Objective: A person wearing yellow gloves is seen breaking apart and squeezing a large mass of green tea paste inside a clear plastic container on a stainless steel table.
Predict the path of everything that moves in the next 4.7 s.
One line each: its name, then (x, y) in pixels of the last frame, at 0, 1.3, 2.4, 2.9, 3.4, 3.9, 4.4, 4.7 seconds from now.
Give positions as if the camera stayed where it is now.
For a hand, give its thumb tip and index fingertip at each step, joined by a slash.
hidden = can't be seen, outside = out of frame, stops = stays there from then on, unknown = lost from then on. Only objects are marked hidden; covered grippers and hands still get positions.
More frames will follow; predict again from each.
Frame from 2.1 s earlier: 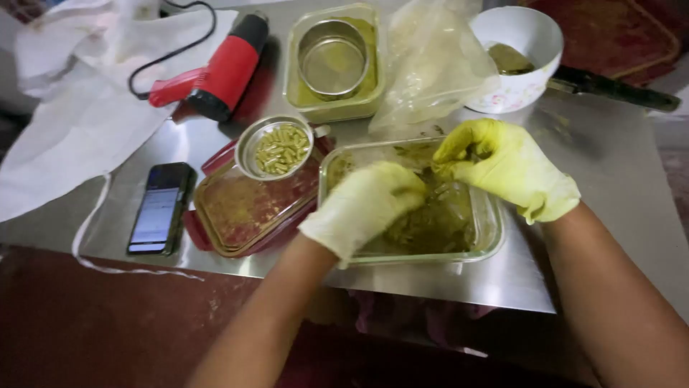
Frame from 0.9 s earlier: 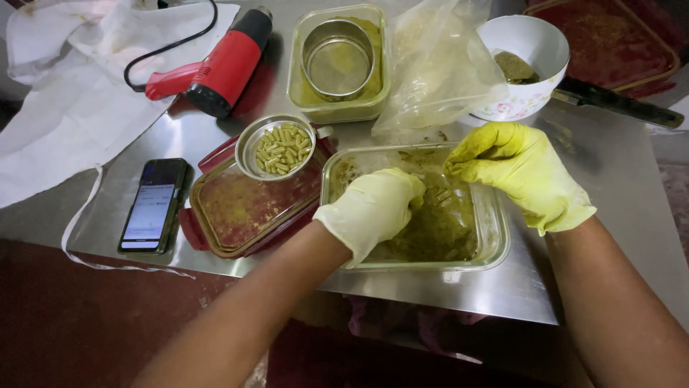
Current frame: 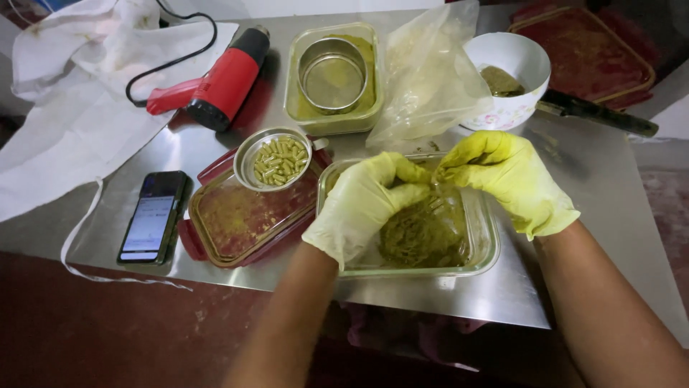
left hand: (431, 192)/(431, 177) (434, 177)/(429, 164) (424, 188)/(428, 179) (425, 186)/(428, 175) (423, 183)/(427, 173) (424, 181)/(424, 171) (423, 182)/(426, 170) (422, 175)/(429, 162)
right hand: (441, 183)/(447, 158) (437, 183)/(445, 164) (439, 188)/(441, 168) (439, 186)/(442, 169) (441, 187)/(440, 168) (441, 191)/(440, 170) (443, 193)/(438, 170) (442, 196)/(436, 178)

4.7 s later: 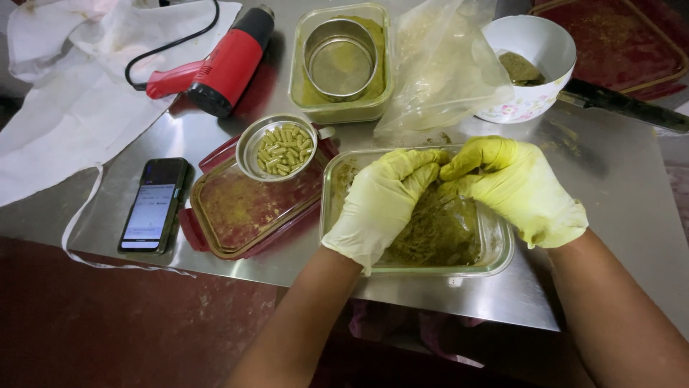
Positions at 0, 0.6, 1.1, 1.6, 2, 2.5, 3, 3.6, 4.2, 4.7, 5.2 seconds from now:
left hand: (435, 169)/(442, 155) (430, 165)/(431, 156) (437, 170)/(437, 169) (392, 139)/(391, 128) (398, 146)/(399, 135) (375, 164)/(379, 152) (374, 158)/(379, 149) (391, 178)/(389, 164) (297, 144)/(295, 127) (405, 175)/(407, 159) (426, 195)/(427, 177)
right hand: (455, 191)/(449, 172) (445, 191)/(441, 173) (434, 193)/(444, 179) (432, 185)/(435, 165) (406, 201)/(409, 186) (334, 199)/(348, 186) (374, 188)/(383, 176) (408, 172)/(414, 165) (426, 200)/(434, 182) (412, 202)/(417, 192) (414, 189)/(422, 184)

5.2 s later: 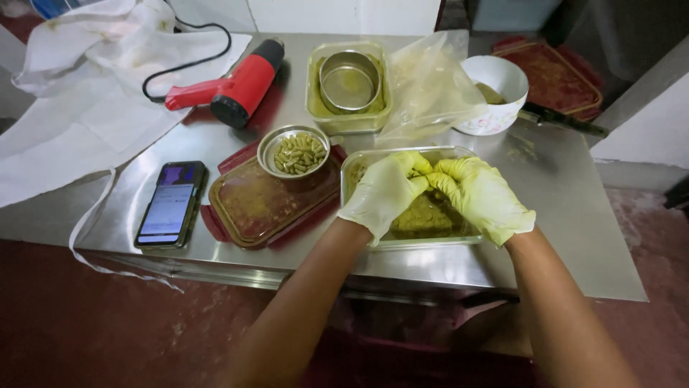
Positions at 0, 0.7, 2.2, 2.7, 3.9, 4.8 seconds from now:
left hand: (429, 185)/(429, 170) (436, 186)/(427, 170) (428, 188)/(425, 175) (425, 182)/(419, 170) (403, 210)/(423, 202) (424, 207)/(432, 206)
right hand: (423, 176)/(427, 174) (426, 189)/(433, 187) (421, 198)/(429, 184) (424, 189)/(424, 178) (447, 173)/(458, 164) (449, 176)/(461, 166)

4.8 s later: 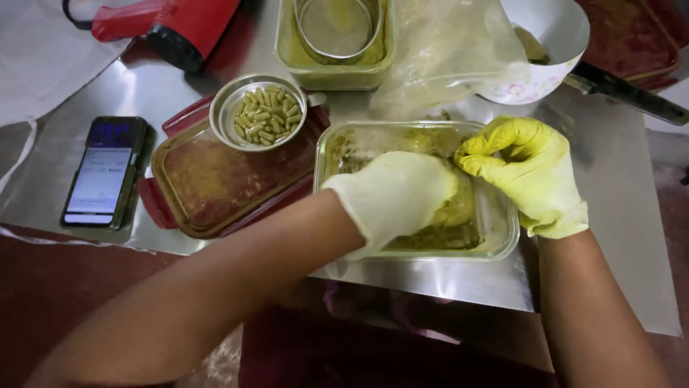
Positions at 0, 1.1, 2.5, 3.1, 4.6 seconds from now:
left hand: (423, 202)/(434, 199) (398, 200)/(422, 195) (419, 238)/(440, 233) (393, 235)/(423, 208) (359, 264)/(397, 244)

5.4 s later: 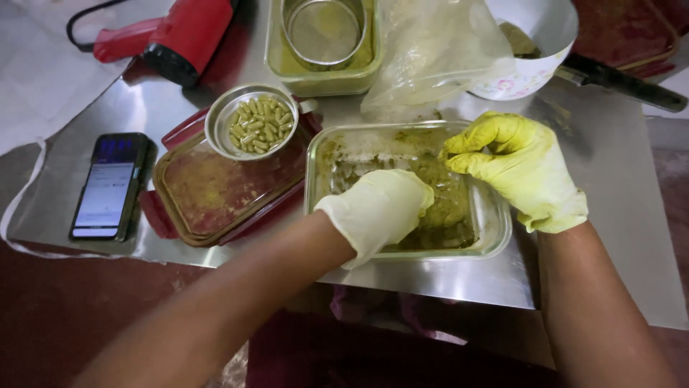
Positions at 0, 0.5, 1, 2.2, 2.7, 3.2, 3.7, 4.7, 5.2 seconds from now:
green powder capsule: hidden hidden (448, 164) (438, 162) (437, 162) (435, 162) (445, 166) (442, 170) (444, 180)
left hand: (394, 220)/(413, 215) (431, 188)/(426, 175) (438, 167)/(441, 148) (432, 170)/(428, 156) (412, 196)/(411, 195) (431, 166)/(433, 149) (435, 175)/(441, 160) (431, 179)/(437, 165) (436, 177)/(442, 174)
right hand: (448, 166)/(458, 151) (440, 174)/(459, 160) (447, 174)/(463, 159) (439, 176)/(453, 159) (442, 177)/(456, 163) (449, 175)/(465, 160) (450, 175)/(458, 154) (445, 182)/(453, 159) (444, 197)/(453, 170)

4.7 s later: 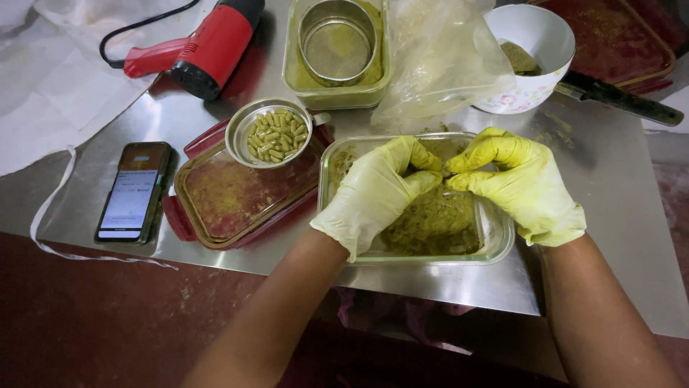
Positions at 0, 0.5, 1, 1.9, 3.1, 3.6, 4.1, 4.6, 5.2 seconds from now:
left hand: (434, 182)/(440, 170) (440, 182)/(445, 178) (399, 151)/(393, 144) (362, 202)/(380, 191) (307, 139)/(315, 134) (338, 132)/(337, 132) (443, 184)/(441, 183) (439, 179)/(439, 162) (443, 180)/(441, 170)
right hand: (448, 186)/(455, 165) (447, 200)/(456, 175) (450, 178)/(454, 161) (452, 176)/(460, 166) (455, 173)/(460, 169) (461, 165)/(464, 171) (464, 149)/(472, 147) (445, 169)/(455, 168) (445, 181)/(454, 167)

